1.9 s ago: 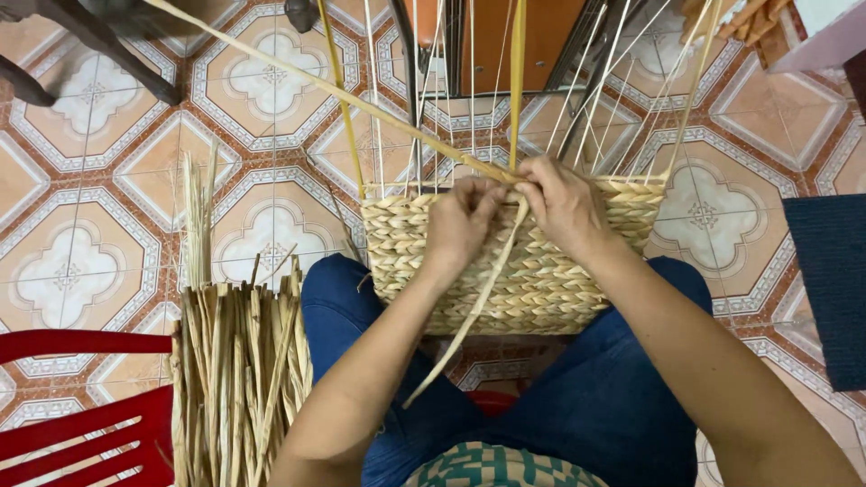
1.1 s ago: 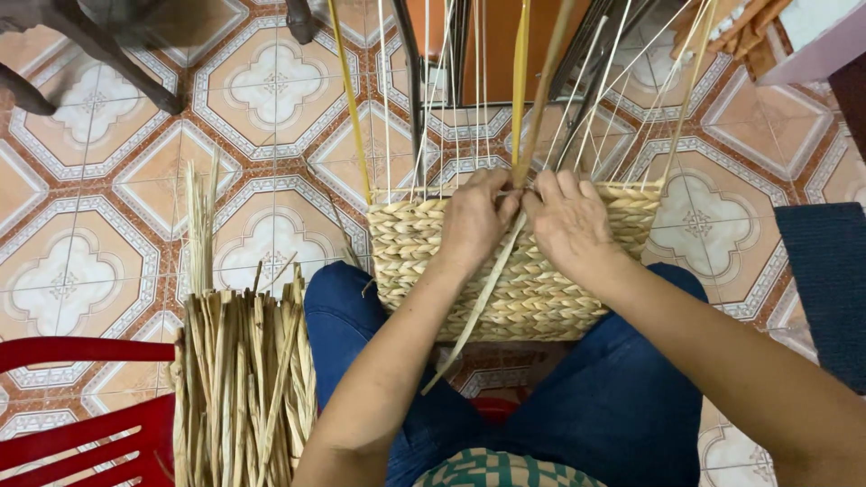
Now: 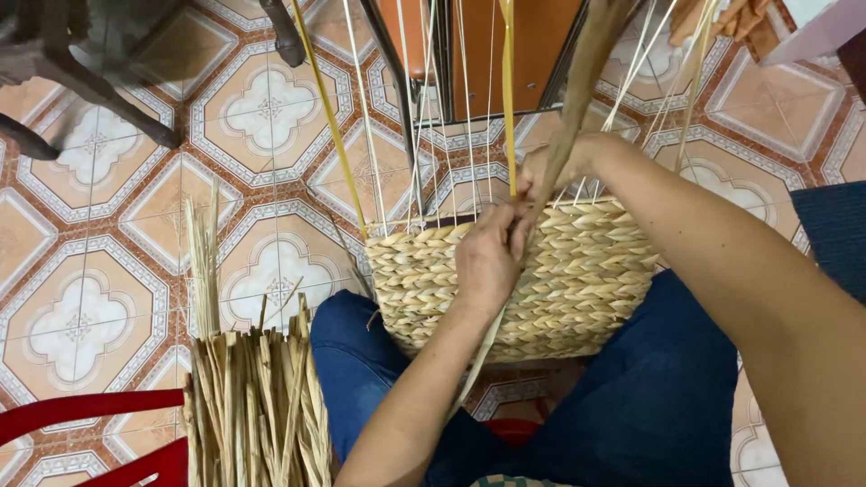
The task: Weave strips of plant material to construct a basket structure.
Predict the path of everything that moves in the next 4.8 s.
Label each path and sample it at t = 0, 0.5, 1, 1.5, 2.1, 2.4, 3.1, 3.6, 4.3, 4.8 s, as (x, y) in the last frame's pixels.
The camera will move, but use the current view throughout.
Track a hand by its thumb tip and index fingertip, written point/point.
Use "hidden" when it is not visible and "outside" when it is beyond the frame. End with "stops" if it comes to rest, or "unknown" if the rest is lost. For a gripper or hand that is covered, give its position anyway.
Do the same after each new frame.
long tan plant strip: (579, 95) (552, 104) (482, 307) (512, 220) (531, 176) (532, 184) (537, 188) (494, 240) (454, 371) (387, 383)
left hand: (528, 222)/(523, 213) (530, 223)/(520, 211) (528, 224)/(530, 212) (526, 224)/(520, 210) (500, 230)/(500, 213) (500, 237)/(503, 222) (509, 229)/(494, 216) (462, 273)/(463, 270) outside outside
right hand: (535, 207)/(530, 208) (526, 207)/(519, 211) (545, 193)/(527, 199) (535, 198)/(527, 198) (550, 166)/(542, 166) (553, 173)/(544, 171) (554, 177)/(544, 175) (540, 199)/(522, 194) (527, 183)/(519, 176) (549, 209)/(535, 183)

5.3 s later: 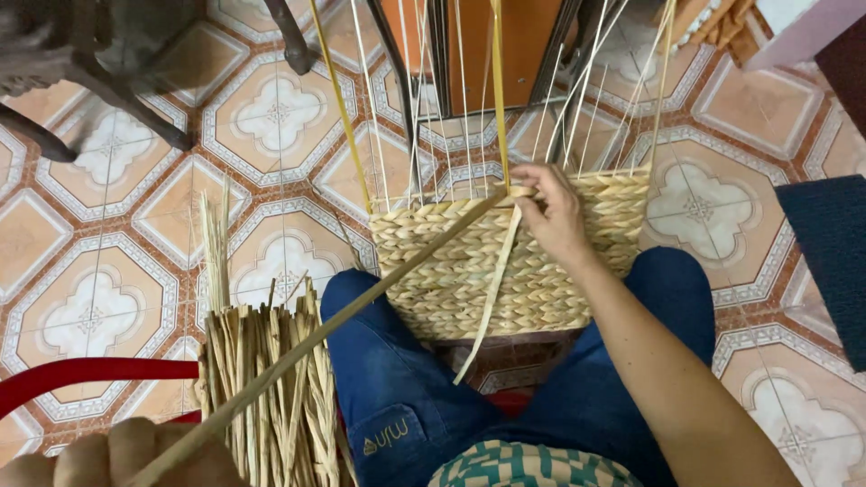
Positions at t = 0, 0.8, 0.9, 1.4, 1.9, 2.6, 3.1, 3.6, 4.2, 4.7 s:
long tan plant strip: (332, 325) (294, 278) (305, 295) (402, 246) (402, 246) (402, 246) (402, 246) (352, 265) (348, 270) (337, 272)
short pale plant strip: (492, 291) (492, 291) (492, 291) (492, 291) (492, 291) (492, 291) (382, 322) (482, 186) (489, 179) (363, 214)
left hand: (88, 454)/outside (469, 223)/(475, 220) (464, 229)/(471, 226) (495, 249)/(502, 255) (536, 180)/(546, 161) (544, 196)/(534, 174) (488, 231)/(497, 201) (493, 205)/(481, 200) (507, 209)/(507, 209) (472, 224)/(459, 207)
right hand: (520, 202)/(520, 177) (535, 195)/(528, 189) (536, 204)/(526, 193) (573, 196)/(566, 185) (573, 207)/(563, 187) (608, 202)/(596, 190) (575, 195)/(571, 181) (504, 194)/(504, 191) (505, 188)/(503, 187) (491, 188)/(495, 185)

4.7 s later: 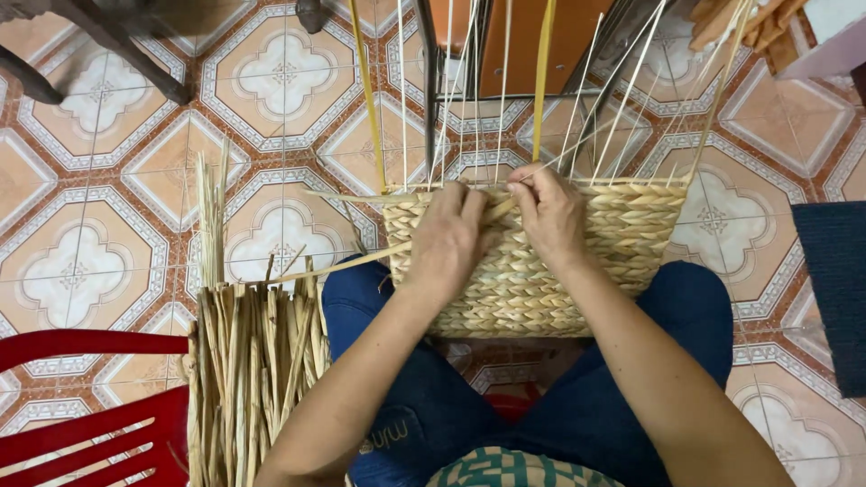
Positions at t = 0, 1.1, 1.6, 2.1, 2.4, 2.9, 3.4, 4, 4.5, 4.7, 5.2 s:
long tan plant strip: (345, 264) (400, 92) (334, 262) (319, 231) (293, 235) (291, 279) (315, 311) (272, 256) (394, 93) (475, 87) (302, 314)
short pale plant strip: (372, 198) (367, 214) (465, 205) (486, 197) (383, 157) (452, 114) (363, 203) (339, 212) (363, 176) (354, 202) (430, 198)
left hand: (490, 219)/(477, 199) (491, 179)/(500, 186) (447, 217)/(434, 200) (460, 216)/(454, 188) (478, 196)/(454, 185) (487, 201)/(479, 201) (438, 210)/(437, 200) (434, 209)/(429, 200) (450, 181)/(458, 156) (457, 186)/(450, 182) (429, 208)/(409, 176)
right hand: (511, 181)/(516, 178) (507, 181)/(508, 178) (498, 180)/(503, 175) (516, 178)/(510, 181) (486, 182)/(491, 180) (495, 178)/(492, 176) (482, 182)/(488, 177) (462, 204)/(462, 191) (475, 183)/(478, 180) (481, 186)/(481, 180) (463, 194)/(459, 188)

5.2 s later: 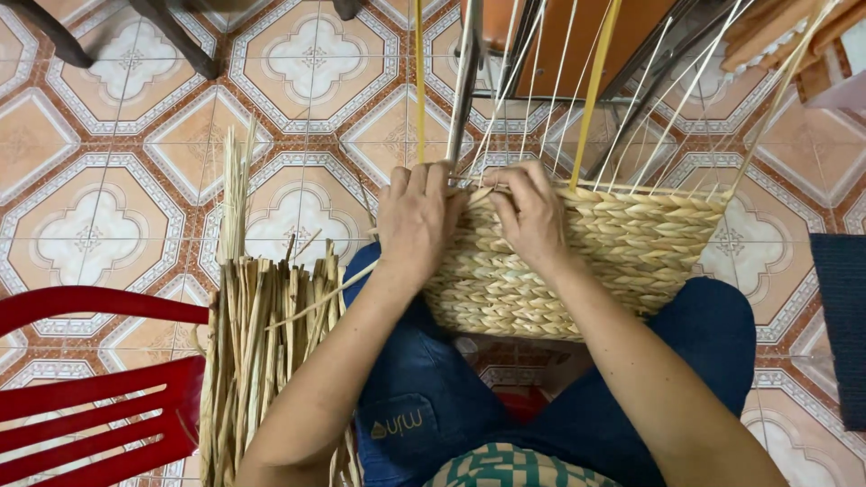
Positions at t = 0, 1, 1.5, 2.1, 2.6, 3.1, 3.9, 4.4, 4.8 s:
long tan plant strip: (332, 294) (344, 238) (306, 271) (272, 374) (446, 224) (418, 172) (372, 87) (311, 202) (306, 188)
short pale plant strip: (460, 191) (389, 235) (470, 193) (477, 133) (393, 202) (378, 216) hidden hidden (433, 215)
left hand: (461, 200)/(444, 166) (474, 228)/(475, 206) (462, 203)/(459, 188) (479, 168)/(484, 137) (453, 204)/(435, 170) (451, 227)/(459, 183) (461, 178)/(476, 157) (449, 200)/(436, 161) (411, 194)/(400, 187)
right hand: (495, 190)/(492, 183) (497, 181)/(500, 177) (476, 199)/(478, 184) (497, 180)/(500, 177) (475, 193)/(472, 188) (487, 183)/(490, 174) (480, 180)/(483, 177) (465, 184)/(461, 181) (464, 180)/(469, 176)

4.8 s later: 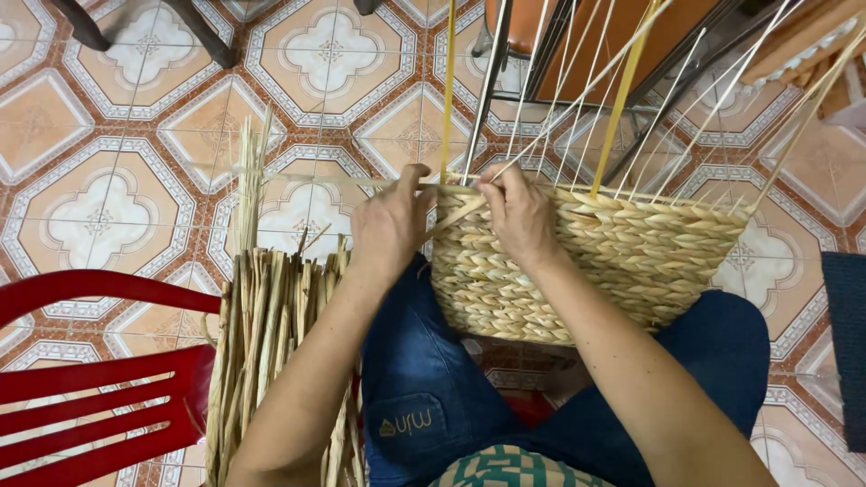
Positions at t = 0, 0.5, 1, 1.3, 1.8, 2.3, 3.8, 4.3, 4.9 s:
woven basket with upright stakes: (579, 265) (577, 265) (573, 265) (576, 264) (576, 259) (575, 263) (562, 260) (552, 248) (557, 252)
long tan plant strip: (338, 181) (303, 200) (277, 256) (300, 325) (427, 218) (374, 246) (374, 246) (329, 232) (292, 220)
short pale plant strip: (457, 214) (456, 199) (446, 158) (474, 163) (440, 185) (401, 186) (401, 186) hidden hidden
long pale plant strip: hidden hidden hidden hidden hidden hidden (179, 258) (271, 248) (273, 251)
left hand: (430, 192)/(419, 185) (443, 207)/(439, 191) (464, 195)/(452, 190) (468, 190)/(466, 187) (433, 181)/(417, 190) (320, 199)/(312, 184) (384, 180)/(385, 165) (451, 183)/(449, 165) (449, 230)/(442, 175)
right hand: (484, 181)/(488, 177) (500, 179)/(507, 175) (474, 180)/(478, 175) (482, 178)/(483, 171) (463, 176)/(468, 173) (503, 178)/(502, 160) (480, 186)/(480, 158) (475, 194)/(477, 191) (459, 155)/(464, 149)

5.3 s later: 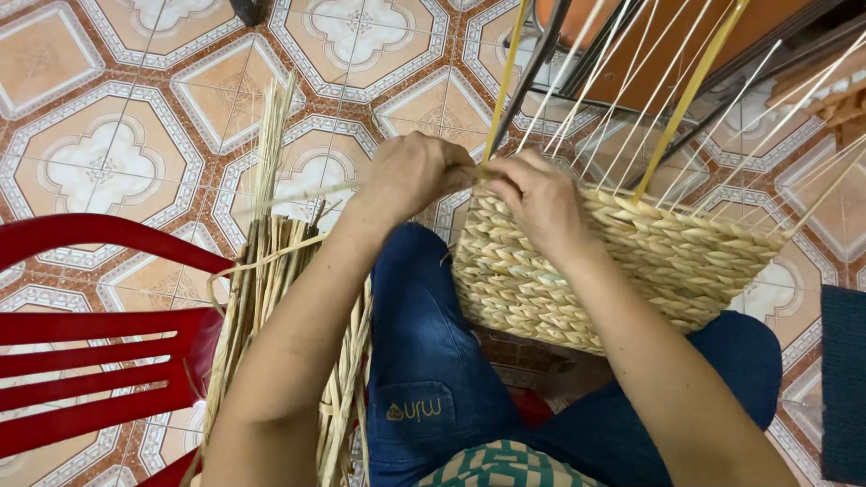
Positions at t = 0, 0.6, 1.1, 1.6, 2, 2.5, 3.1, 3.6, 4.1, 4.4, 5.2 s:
long tan plant strip: (318, 191) (428, 97) (395, 142) (396, 156) (432, 212) (550, 176) (423, 172) (391, 145) (368, 103) (356, 85) (523, 114)
short pale plant strip: hidden hidden (473, 191) (460, 201) (459, 201) (459, 201) (458, 208) (458, 208) (460, 185) (451, 170) hidden
long pale plant strip: (284, 252) (323, 314) (335, 307) (346, 305) (348, 308) (352, 311) (338, 331) (326, 331) (343, 207) (336, 264) (378, 149)
left hand: (470, 186)/(464, 170) (483, 200)/(473, 191) (480, 174)/(491, 171) (486, 177)/(495, 173) (481, 178)/(496, 174) (477, 175)/(485, 178) (370, 156)/(381, 154) (440, 252)/(442, 263) (477, 195)/(469, 171) (472, 179)/(475, 175) (478, 178)/(494, 171)
right hand: (489, 181)/(490, 168) (490, 169)/(496, 160) (510, 189)/(496, 170) (511, 185)/(511, 167) (489, 183)/(493, 176) (559, 262)/(562, 239) (547, 217)/(541, 201) (470, 177)/(473, 172) (466, 145)/(461, 141) (458, 149)/(461, 139) (539, 149)/(517, 157)

